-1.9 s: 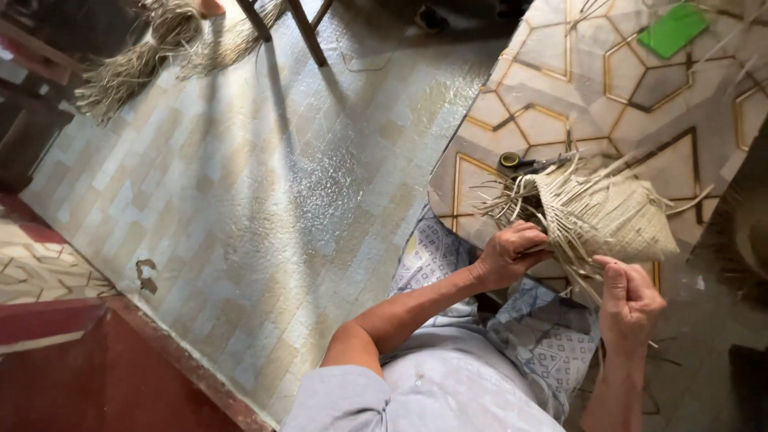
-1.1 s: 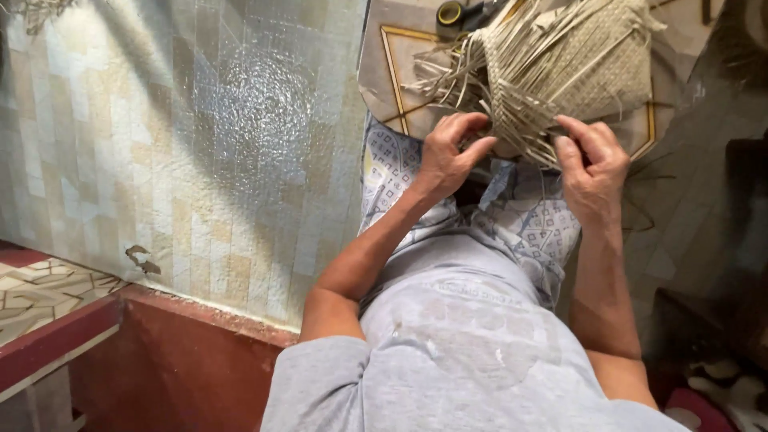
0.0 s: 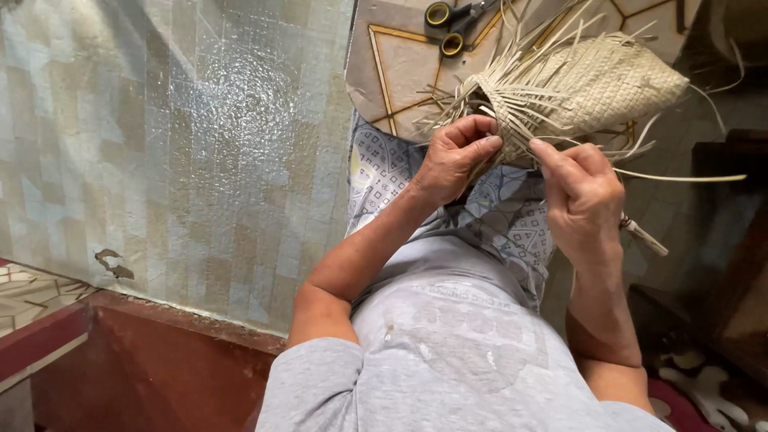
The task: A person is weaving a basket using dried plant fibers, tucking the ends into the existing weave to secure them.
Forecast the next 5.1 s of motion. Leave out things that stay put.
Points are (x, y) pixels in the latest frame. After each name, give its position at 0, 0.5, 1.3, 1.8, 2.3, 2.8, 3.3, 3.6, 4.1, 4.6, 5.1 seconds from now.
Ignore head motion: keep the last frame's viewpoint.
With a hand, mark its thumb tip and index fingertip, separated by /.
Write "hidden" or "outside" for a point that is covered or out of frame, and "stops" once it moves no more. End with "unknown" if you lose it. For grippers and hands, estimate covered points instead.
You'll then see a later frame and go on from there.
woven straw basket: (574, 91) (577, 87) (580, 95) (591, 95) (585, 89) (582, 81) stops
wooden weaving tool with wrapped handle: (634, 228) (637, 220) (683, 303) (684, 289) (686, 271) (642, 210) (628, 212) (625, 210) (615, 217) (617, 214) (616, 206)
left hand: (494, 145)/(501, 130) (496, 148)/(503, 140) (505, 145)/(506, 143) (510, 138)/(512, 134) (501, 141)/(507, 135) (505, 144)/(508, 141) (505, 141)/(508, 139) (504, 141)/(507, 137) (506, 141)/(509, 139) (503, 139)/(506, 135) (512, 143)/(511, 139)
right hand: (541, 164)/(535, 142) (541, 163)/(530, 145) outside unknown

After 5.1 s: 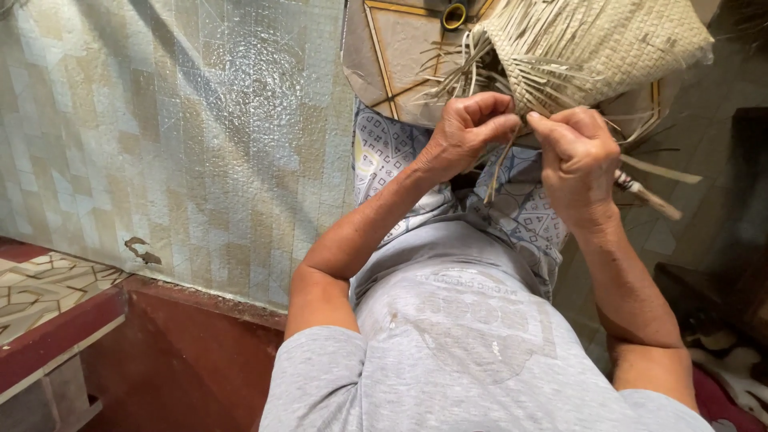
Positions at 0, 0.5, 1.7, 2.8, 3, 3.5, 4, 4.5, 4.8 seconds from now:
woven straw basket: (594, 48) (582, 50) (582, 47) (580, 44) (583, 44) (579, 45) stops
wooden weaving tool with wrapped handle: (634, 187) (644, 158) (633, 173) (629, 171) (632, 174) (631, 176) (632, 178) (631, 172) (631, 170)
left hand: (519, 122)/(518, 118) (502, 125)/(509, 114) (515, 129)/(520, 117) (493, 92)/(506, 99) (503, 125)/(502, 123) (509, 119)/(506, 112) (508, 119)/(508, 112) (511, 116)/(503, 107) (495, 129)/(509, 94)
right hand: (542, 121)/(525, 118) (535, 125)/(524, 119) (531, 123)/(528, 117) (529, 121)/(522, 117) (532, 119)/(525, 115) (529, 120)/(525, 113) (529, 120)/(527, 113) stops

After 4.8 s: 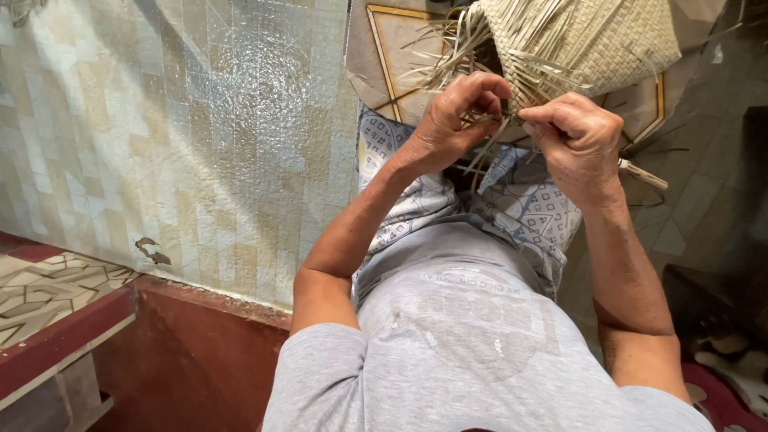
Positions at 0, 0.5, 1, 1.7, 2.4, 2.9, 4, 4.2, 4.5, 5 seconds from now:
wooden weaving tool with wrapped handle: (632, 169) (622, 177) (615, 175) (612, 185) (620, 203) (643, 215) (651, 203) (640, 213) (639, 191) (646, 192)
left hand: (496, 128)/(509, 93) (493, 102)/(492, 81) (487, 109)/(498, 113) (495, 105)/(491, 92) (496, 97)/(485, 90) (492, 104)/(493, 97) (504, 105)/(499, 101) (499, 98)/(499, 104) (503, 91)/(499, 109) (503, 93)/(501, 111)
right hand: (525, 123)/(521, 115) (525, 123)/(514, 108) (521, 111)/(507, 103) (531, 122)/(504, 103) (547, 145)/(518, 126) (556, 143)/(543, 124) (557, 126)/(553, 105) (554, 131)/(544, 104) (540, 125)/(515, 115) (545, 120)/(521, 111)

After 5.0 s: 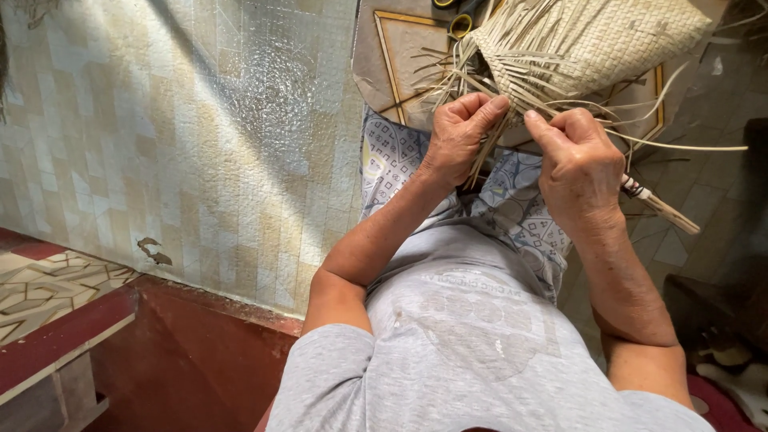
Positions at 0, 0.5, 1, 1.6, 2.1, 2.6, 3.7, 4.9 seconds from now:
woven straw basket: (588, 46) (591, 48) (589, 55) (587, 52) (579, 53) (577, 54) (568, 52) (556, 49)
wooden weaving tool with wrapped handle: (646, 196) (629, 184) (623, 182) (628, 184) (626, 184) (628, 188) (613, 191) (625, 215)
left hand: (504, 98)/(503, 116) (506, 100)/(502, 119) (506, 108)/(498, 124) (496, 132)/(500, 122) (500, 130)/(494, 126) (500, 130)/(494, 128) (485, 119)/(486, 128) (494, 113)/(479, 122)
right hand: (546, 125)/(523, 116) (538, 124)/(519, 113) (525, 128)/(515, 125) (527, 134)/(522, 123) (524, 129)/(512, 125) (523, 131)/(516, 127) (521, 127)/(499, 117) (553, 153)/(521, 136)

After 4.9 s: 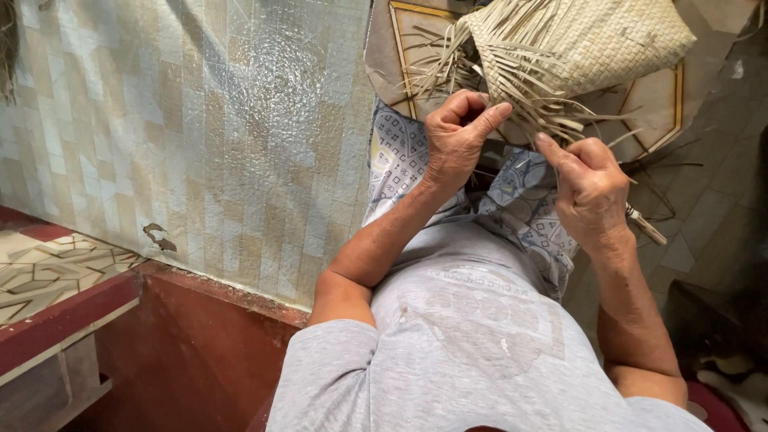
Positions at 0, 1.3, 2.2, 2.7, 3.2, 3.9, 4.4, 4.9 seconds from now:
woven straw basket: (576, 48) (589, 59) (599, 60) (601, 58) (602, 65) stops
left hand: (509, 111)/(493, 120) (492, 98)/(496, 88) (510, 119)/(513, 121) (497, 118)/(481, 75) (534, 141)/(543, 90) (510, 108)/(527, 99) (509, 124)/(524, 119) (515, 121)/(521, 118)
right hand: (567, 154)/(535, 135) (529, 134)/(532, 125) (542, 146)/(551, 150) (549, 147)/(556, 141) (541, 145)/(547, 155) (540, 150)/(544, 154) stops

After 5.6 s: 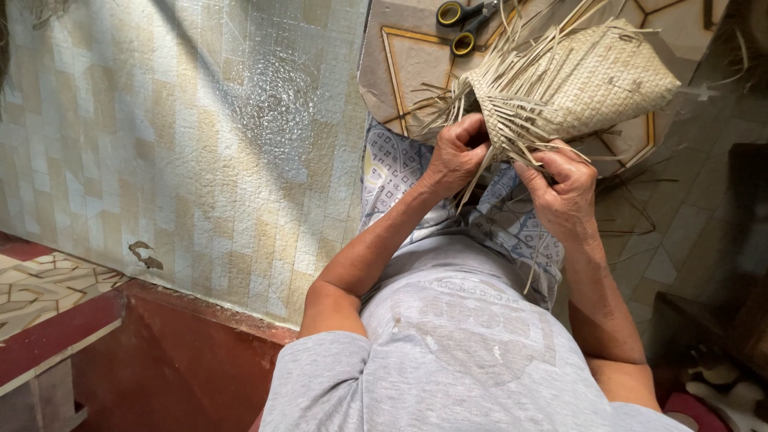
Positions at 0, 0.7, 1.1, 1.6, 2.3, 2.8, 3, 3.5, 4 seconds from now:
woven straw basket: (570, 86) (583, 86) (581, 85) (587, 83) (594, 85) (594, 80) (595, 82) (596, 74) (596, 67)
wooden weaving tool with wrapped handle: hidden hidden hidden (696, 232) (646, 202) (660, 200) (661, 206) (670, 204) (673, 218)
left hand: (500, 144)/(504, 136) (513, 126)/(515, 121) (511, 134)/(507, 113) (507, 138)/(506, 109) (514, 146)/(512, 122) (506, 137)/(515, 123) (508, 139)/(514, 128) (512, 144)/(521, 133) (518, 145)/(524, 135)
right hand: (514, 160)/(520, 165) (520, 136)/(541, 132) (526, 111)/(543, 125) (596, 146)/(597, 131) (544, 141)/(530, 119) (544, 147)/(530, 128) (550, 151)/(531, 131) (553, 152)/(534, 134) (556, 152)/(538, 130)

